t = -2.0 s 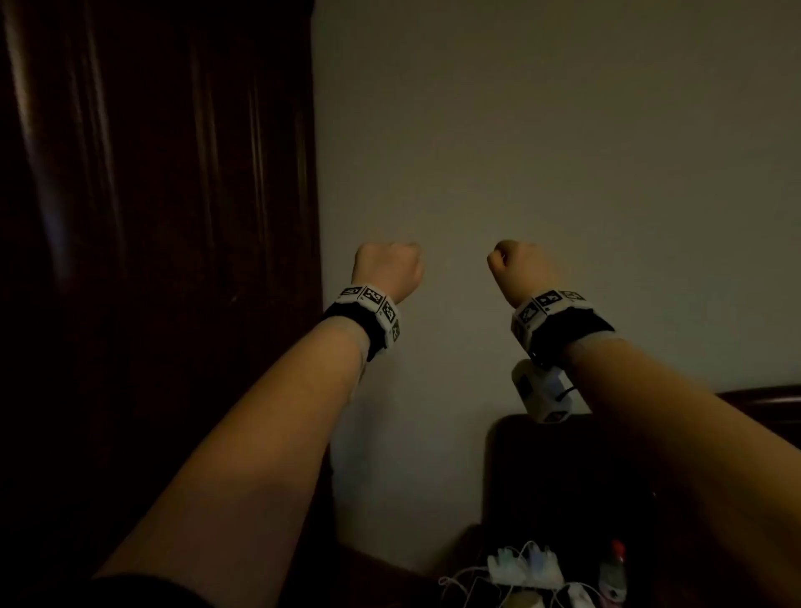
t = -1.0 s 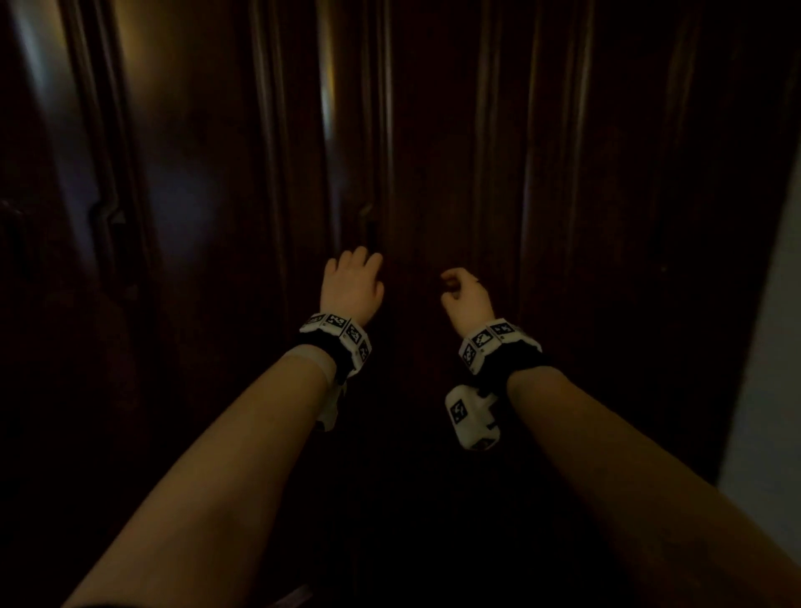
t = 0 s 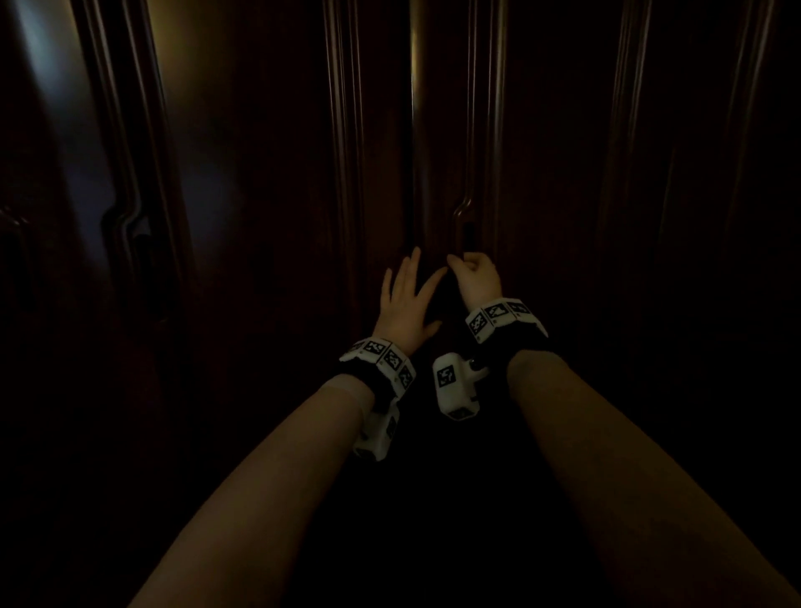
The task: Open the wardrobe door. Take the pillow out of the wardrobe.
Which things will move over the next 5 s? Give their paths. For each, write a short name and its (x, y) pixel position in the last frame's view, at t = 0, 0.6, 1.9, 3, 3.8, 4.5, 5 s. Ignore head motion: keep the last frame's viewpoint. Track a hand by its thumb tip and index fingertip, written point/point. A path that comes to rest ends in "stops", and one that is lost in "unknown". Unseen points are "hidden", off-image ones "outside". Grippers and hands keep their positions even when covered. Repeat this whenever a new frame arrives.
dark wooden wardrobe door: (582, 238) (768, 296) outside (720, 330) stops
navy pillow with leaf pattern: hidden (477, 292) (477, 292) (481, 289) (545, 353) (539, 407) (505, 399)
left hand: (437, 321)/(442, 265) (592, 438)/(592, 372) (765, 435)/(782, 374) (450, 336)/(419, 326) (498, 437)/(485, 447) (530, 401)/(460, 404) (506, 331)/(463, 348)
right hand: (449, 255)/(460, 257) (630, 294)/(634, 276) outside (509, 342)/(522, 319) (578, 435)/(571, 420) (580, 466)/(604, 485) (583, 361)/(607, 343)

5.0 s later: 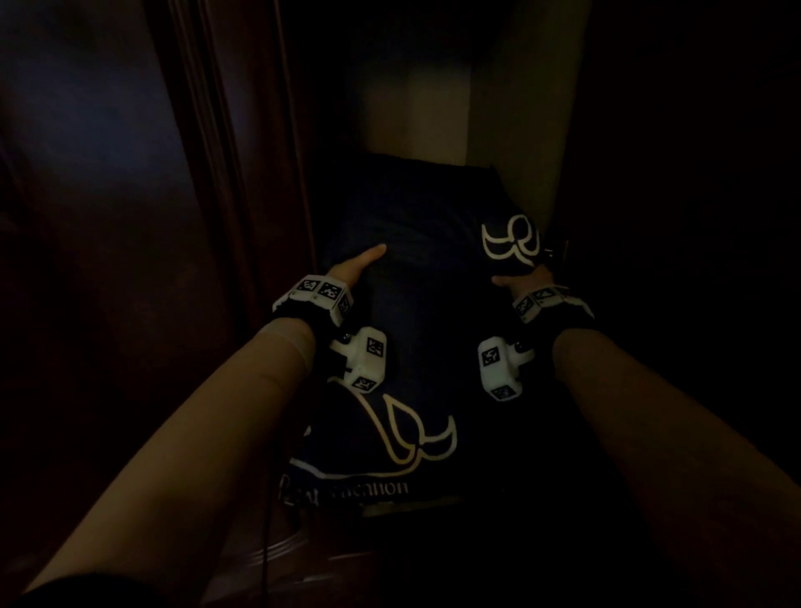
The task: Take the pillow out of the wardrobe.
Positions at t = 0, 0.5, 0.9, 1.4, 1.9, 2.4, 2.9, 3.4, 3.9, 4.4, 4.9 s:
dark wooden wardrobe door: (676, 251) (676, 251) (676, 251) (638, 266) (530, 266) (448, 248) (416, 252) (403, 254) (381, 244) (350, 316) (350, 316)
navy pillow with leaf pattern: (413, 313) (460, 437) outside outside outside outside (97, 599) (145, 479) (145, 459) (3, 592) outside
left hand: (394, 239)/(367, 259) (378, 357)/(372, 340) (425, 537)/(426, 503) outside/(328, 592) outside (75, 537)/(58, 553) (38, 494)/(15, 518) (14, 438)/(28, 441) (1, 421)/(22, 418) outside outside
right hand: (489, 276)/(526, 259) (569, 382)/(554, 375) outside outside (552, 426)/(588, 365) (361, 372)/(417, 298) (319, 336)/(374, 276) (310, 312)/(358, 261) (309, 302)/(351, 260) (176, 458)/(151, 378) (227, 557)/(226, 552)

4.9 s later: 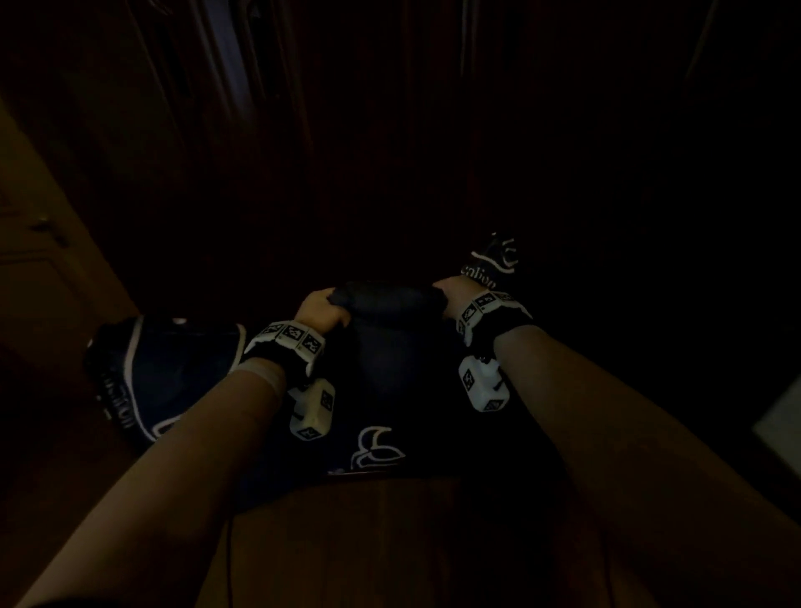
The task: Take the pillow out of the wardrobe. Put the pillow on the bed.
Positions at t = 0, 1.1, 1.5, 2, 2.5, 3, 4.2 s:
navy pillow with leaf pattern: (388, 376) outside outside hidden hidden hidden hidden
left hand: (338, 321)/(346, 315) outside outside unknown
right hand: (439, 307)/(433, 309) outside outside unknown

